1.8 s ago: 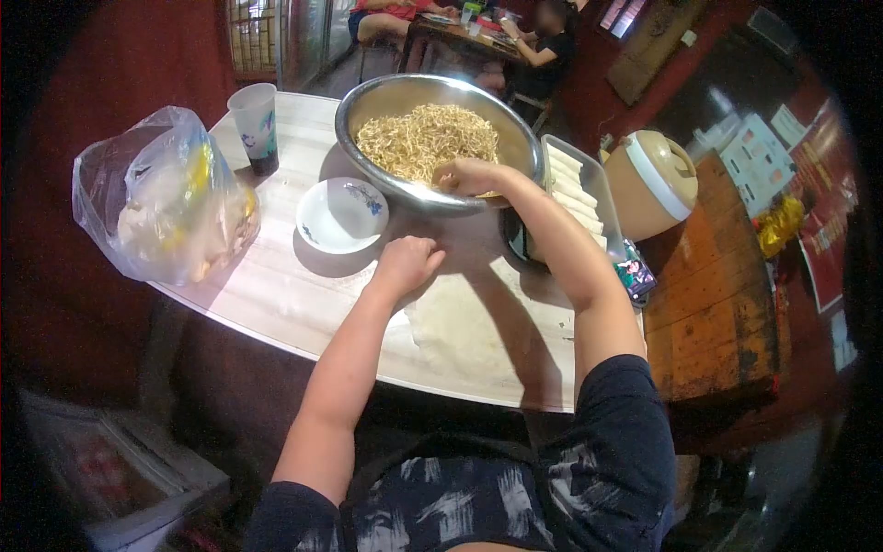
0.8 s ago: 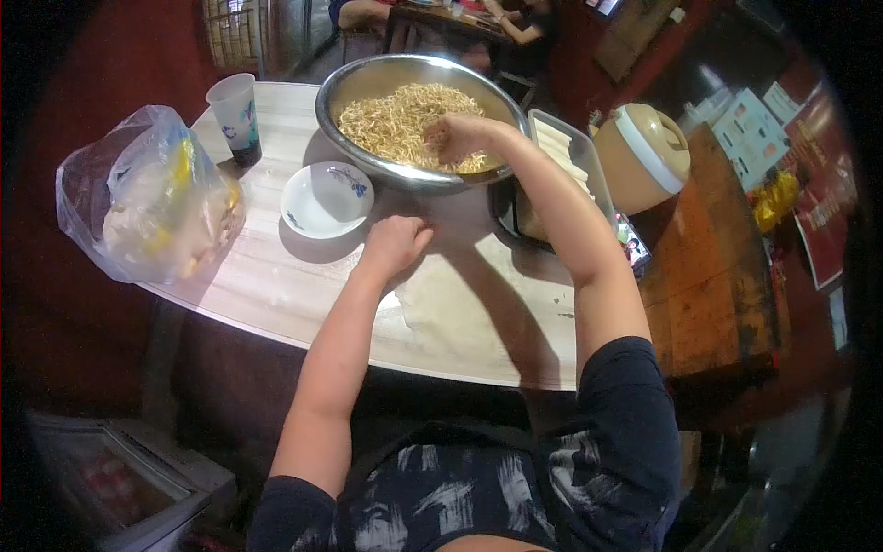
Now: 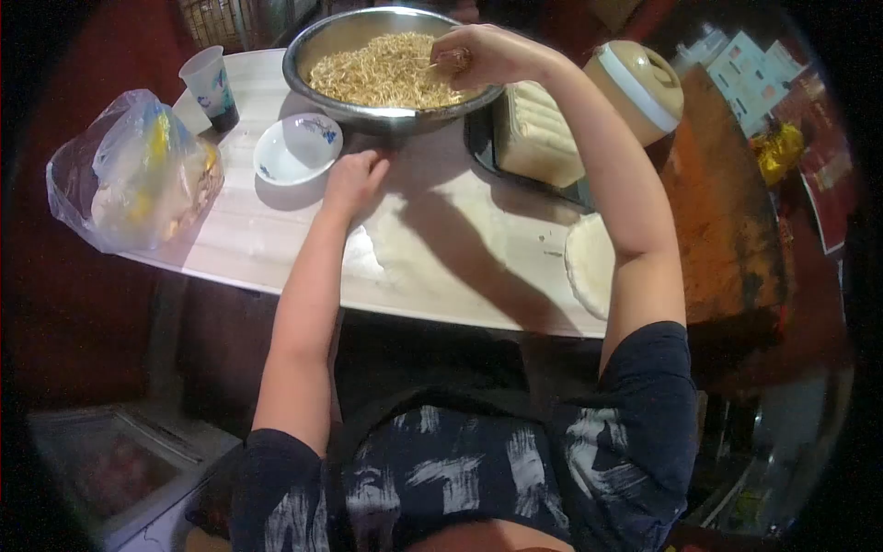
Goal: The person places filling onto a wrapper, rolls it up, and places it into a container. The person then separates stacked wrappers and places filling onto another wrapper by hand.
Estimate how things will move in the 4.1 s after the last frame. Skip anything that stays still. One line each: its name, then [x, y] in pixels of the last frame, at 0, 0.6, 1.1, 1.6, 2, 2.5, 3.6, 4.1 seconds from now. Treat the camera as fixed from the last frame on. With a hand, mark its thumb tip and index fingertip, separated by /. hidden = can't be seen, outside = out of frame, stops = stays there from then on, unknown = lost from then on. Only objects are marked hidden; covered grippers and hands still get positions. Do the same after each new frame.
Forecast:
handful of bean sprout filling: [448, 66] [434, 221] [439, 225] [429, 225] [437, 225] [437, 225] [450, 225] [451, 225]
left hand: [388, 157]/[378, 163] [426, 212]/[412, 174] [442, 240]/[442, 190] [401, 186]/[395, 151] [373, 162]/[369, 153] [374, 159]/[369, 151] [436, 244]/[438, 202] [452, 242]/[444, 190]
right hand: [461, 79]/[436, 60] [448, 235]/[424, 217] [460, 222]/[452, 209] [445, 221]/[440, 211] [453, 203]/[446, 195] [471, 134]/[463, 126] [459, 229]/[449, 205] [458, 242]/[451, 209]

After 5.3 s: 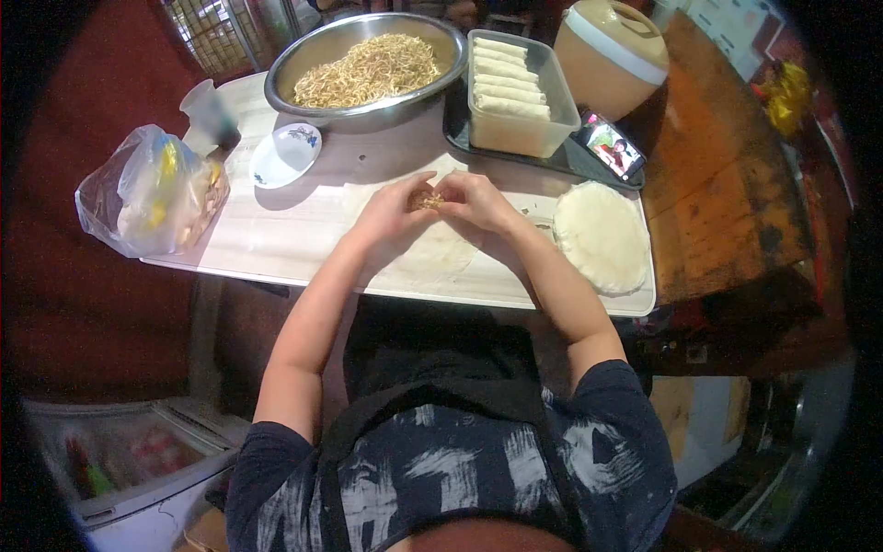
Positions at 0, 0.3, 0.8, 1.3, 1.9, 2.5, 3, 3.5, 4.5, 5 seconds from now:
handful of bean sprout filling: [426, 200] [417, 202] [398, 210] [404, 206] [409, 205] [418, 209] [419, 206] [428, 201] [414, 208] [413, 209]
left hand: [434, 214]/[433, 169] [410, 216]/[406, 170] [372, 183]/[372, 162] [362, 177]/[368, 162] [401, 207]/[390, 176] [410, 227]/[403, 180] [415, 222]/[405, 173] [431, 218]/[423, 167] [408, 224]/[406, 180] [342, 195]/[334, 178]
right hand: [439, 205]/[438, 188] [435, 208]/[426, 183] [415, 198]/[414, 196] [412, 185]/[408, 176] [376, 63]/[374, 54] [430, 221]/[416, 189] [426, 213]/[416, 185] [448, 210]/[443, 179] [425, 222]/[414, 191] [467, 167]/[481, 168]

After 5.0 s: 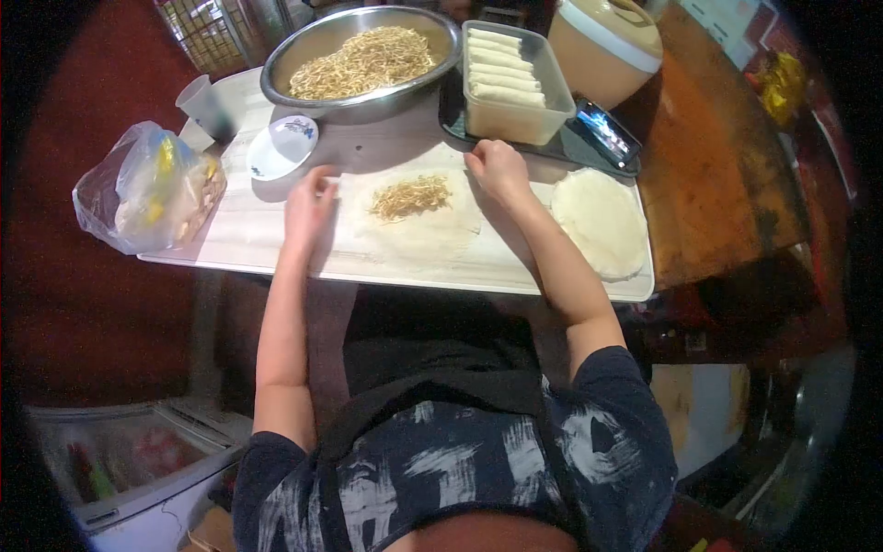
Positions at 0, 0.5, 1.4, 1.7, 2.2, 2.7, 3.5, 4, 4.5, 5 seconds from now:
thin round spring roll wrapper: [417, 214] [415, 213] [417, 218] [419, 220] [419, 218] [418, 219] [416, 213] [408, 200] [405, 191] [399, 195]
left hand: [340, 185]/[331, 169] [347, 176]/[338, 173] [368, 195]/[357, 195] [378, 185]/[376, 189] [385, 210]/[384, 196] [389, 213]/[385, 203] [394, 225]/[392, 199] [392, 188]/[382, 176] [385, 175]/[385, 144] [406, 228]/[394, 158]
right hand: [463, 154]/[477, 156] [457, 159]/[465, 159] [448, 155]/[454, 172] [437, 165]/[434, 179] [438, 190]/[426, 184] [438, 208]/[427, 184] [430, 206]/[428, 199] [409, 183]/[416, 176] [400, 176]/[393, 153] [415, 212]/[415, 193]

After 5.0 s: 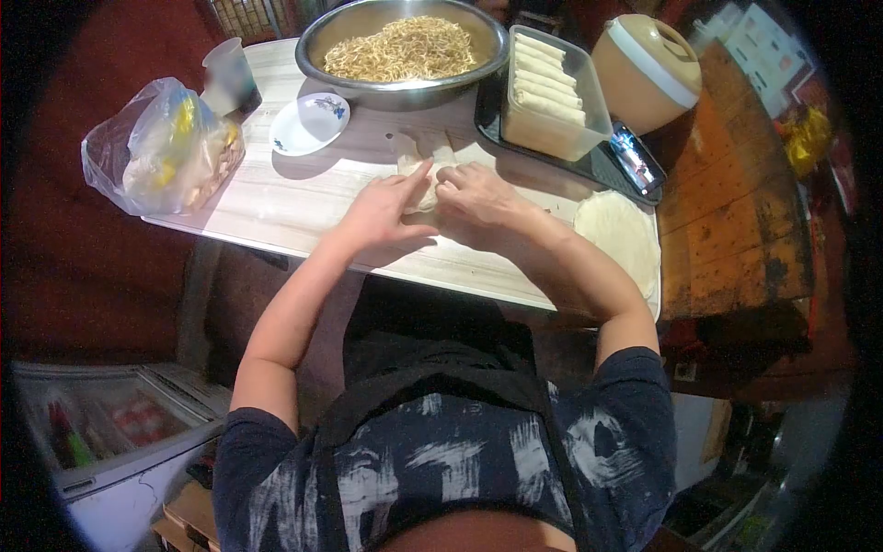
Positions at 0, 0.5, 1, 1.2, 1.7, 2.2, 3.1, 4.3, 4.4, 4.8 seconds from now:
thin round spring roll wrapper: [428, 190] [433, 180] [434, 180] [436, 177] [436, 173] [434, 172] [429, 162] [421, 147] [418, 141] [383, 138]
left hand: [432, 226]/[430, 153] [428, 173]/[431, 165] [426, 164]/[419, 153] [434, 195]/[440, 173] [437, 202]/[433, 174] [423, 180]/[431, 170] [419, 159]/[414, 156] [353, 189]/[337, 145] [329, 200]/[315, 160] [324, 200]/[309, 173]
right hand: [443, 210]/[446, 192] [438, 162]/[444, 157] [432, 168]/[439, 164] [433, 168]/[437, 163] [447, 189]/[447, 173] [446, 177]/[445, 164] [444, 159]/[444, 153] [422, 156]/[424, 135] [419, 155]/[419, 132] [382, 149]/[400, 135]

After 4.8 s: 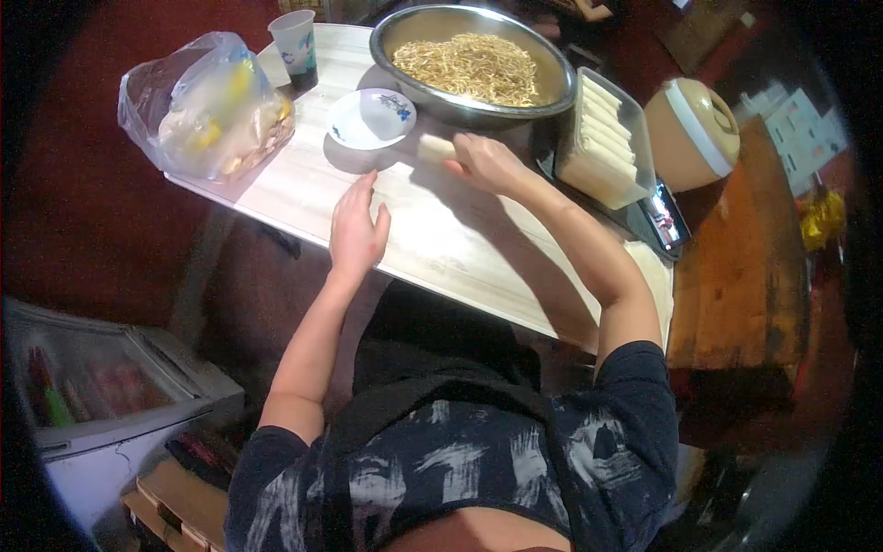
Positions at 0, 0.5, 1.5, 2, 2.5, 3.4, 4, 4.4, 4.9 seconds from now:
thin round spring roll wrapper: [448, 152] [366, 108] [515, 203] [498, 277] [505, 261] [504, 256] stops
left hand: [382, 202]/[371, 170] [380, 202]/[369, 170] [416, 209]/[420, 182] [491, 281]/[503, 258] [499, 252]/[503, 230] [502, 246]/[504, 224] [502, 248]/[505, 225] [499, 247]/[503, 226] [509, 241]/[503, 234]
right hand: [447, 162]/[465, 152] [360, 111]/[375, 102] [520, 203]/[531, 197] [501, 290]/[514, 271] [503, 273]/[525, 237] [494, 276]/[528, 230] [495, 276]/[530, 230] [504, 268]/[524, 227] [519, 263]/[521, 247]

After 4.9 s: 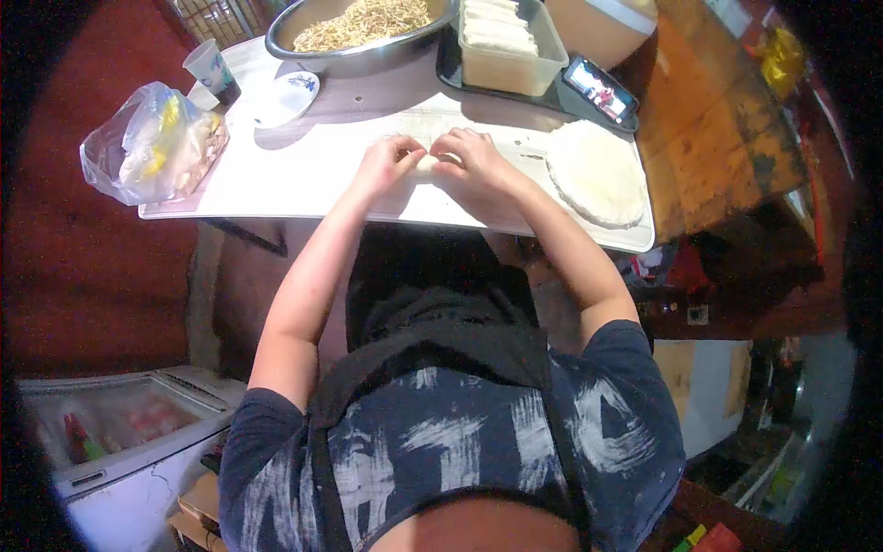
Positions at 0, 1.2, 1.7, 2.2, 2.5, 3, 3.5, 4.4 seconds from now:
thin round spring roll wrapper: [426, 163] [418, 140] outside [496, 12] [495, 11] [496, 22] stops
left hand: [423, 151]/[419, 148] [380, 85]/[364, 57] [374, 86]/[361, 74] [368, 80]/[358, 66] [367, 81]/[356, 68] [366, 79]/[360, 70] [352, 77]/[351, 72] [438, 132]/[425, 104]
right hand: [435, 165]/[435, 151] [420, 148]/[416, 133] outside [500, 8]/[486, 1] [496, 9]/[483, 3] [452, 20]/outside [462, 64]/[460, 37] [609, 180]/[613, 167]

